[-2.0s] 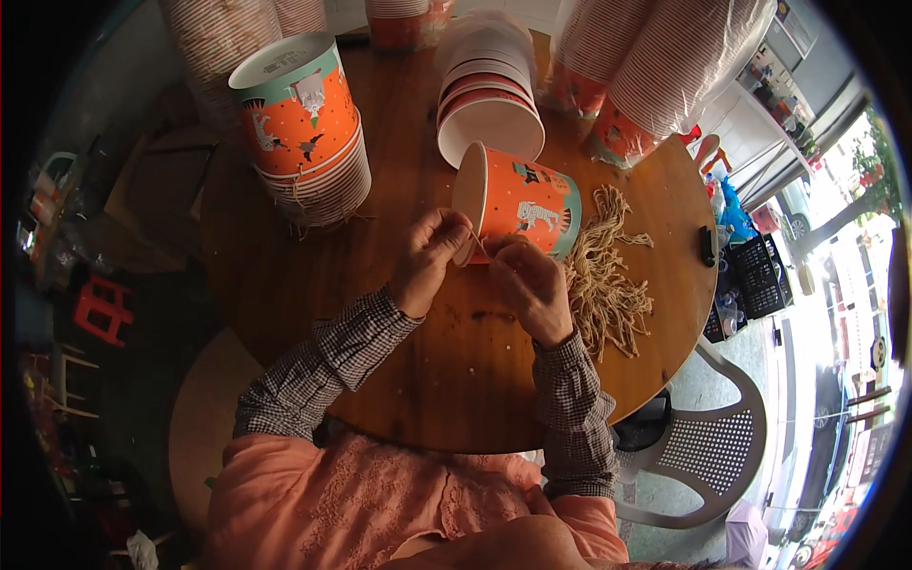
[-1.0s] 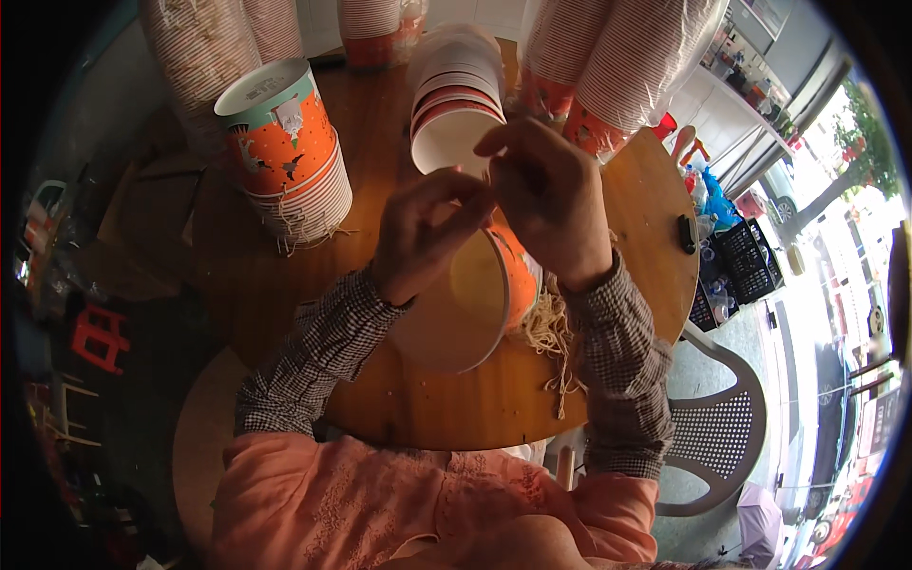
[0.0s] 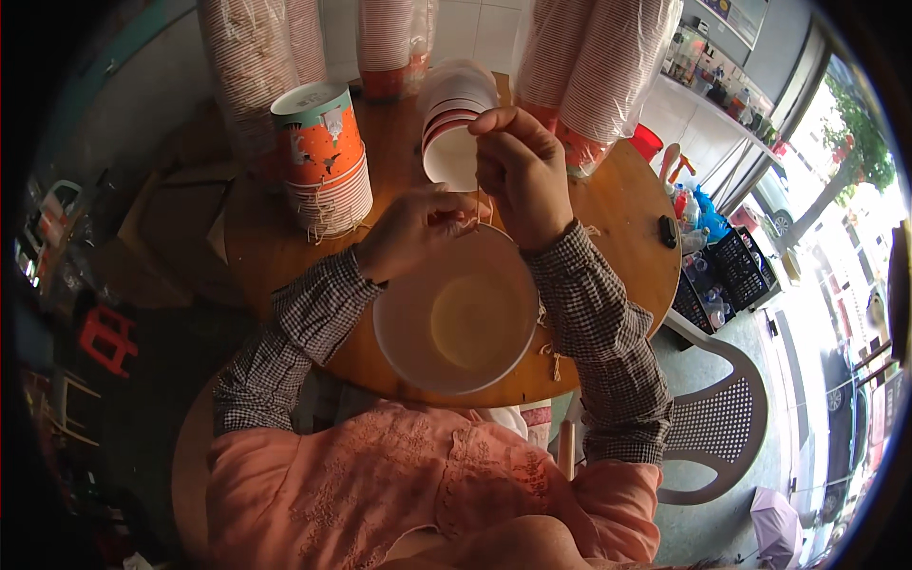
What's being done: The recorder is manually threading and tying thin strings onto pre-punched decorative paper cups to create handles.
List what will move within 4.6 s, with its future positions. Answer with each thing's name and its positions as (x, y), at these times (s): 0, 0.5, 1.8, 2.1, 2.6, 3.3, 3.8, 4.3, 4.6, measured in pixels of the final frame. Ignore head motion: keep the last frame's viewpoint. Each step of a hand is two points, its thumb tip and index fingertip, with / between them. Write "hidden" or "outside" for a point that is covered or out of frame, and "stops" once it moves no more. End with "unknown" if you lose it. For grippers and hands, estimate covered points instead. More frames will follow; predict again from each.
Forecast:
orange and teal paper cup: (456, 308) (448, 288) (452, 307) stops
thin beige string: (477, 192) (479, 219) (492, 349) (489, 350) (485, 306) (490, 296) (477, 293) stops
left hand: (474, 223)/(479, 209) (435, 220)/(439, 202) (440, 385)/(433, 395) (463, 396)/(450, 397) (451, 328)/(455, 314) (466, 317)/(461, 312) (462, 314)/(463, 307) (464, 317)/(465, 310) (465, 320)/(457, 316)
right hand: (485, 134)/(479, 128) (563, 185)/(542, 173) (477, 406)/(478, 400) (474, 407)/(476, 402) (477, 368)/(477, 365) (465, 372)/(460, 359) (479, 342)/(478, 338) (471, 330)/(472, 329) (467, 341)/(474, 330)

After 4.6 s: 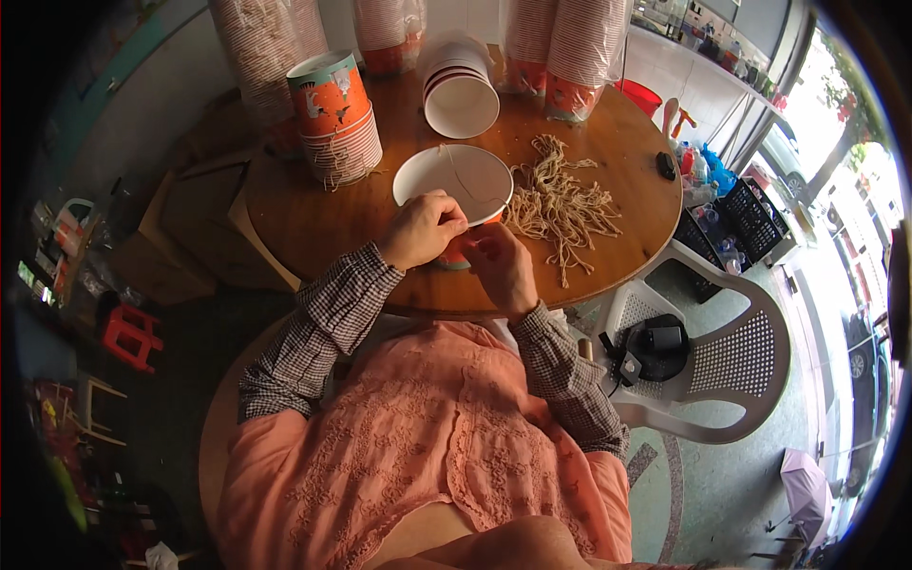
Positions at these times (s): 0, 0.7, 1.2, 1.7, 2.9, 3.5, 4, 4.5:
orange and teal paper cup: (453, 202) (454, 203) (459, 206) (473, 206) (470, 219) (480, 214) stops
left hand: (467, 223)/(460, 222) (471, 205)/(469, 196) (474, 208)/(472, 206) (489, 213)/(487, 211) (497, 207)/(502, 192) (490, 204)/(490, 190) (485, 211)/(491, 197) (488, 201)/(496, 200)
right hand: (472, 246)/(478, 238) (483, 202)/(482, 202) (504, 187)/(494, 177) (512, 213)/(519, 194) (503, 199)/(499, 188) (507, 218)/(507, 208) stops

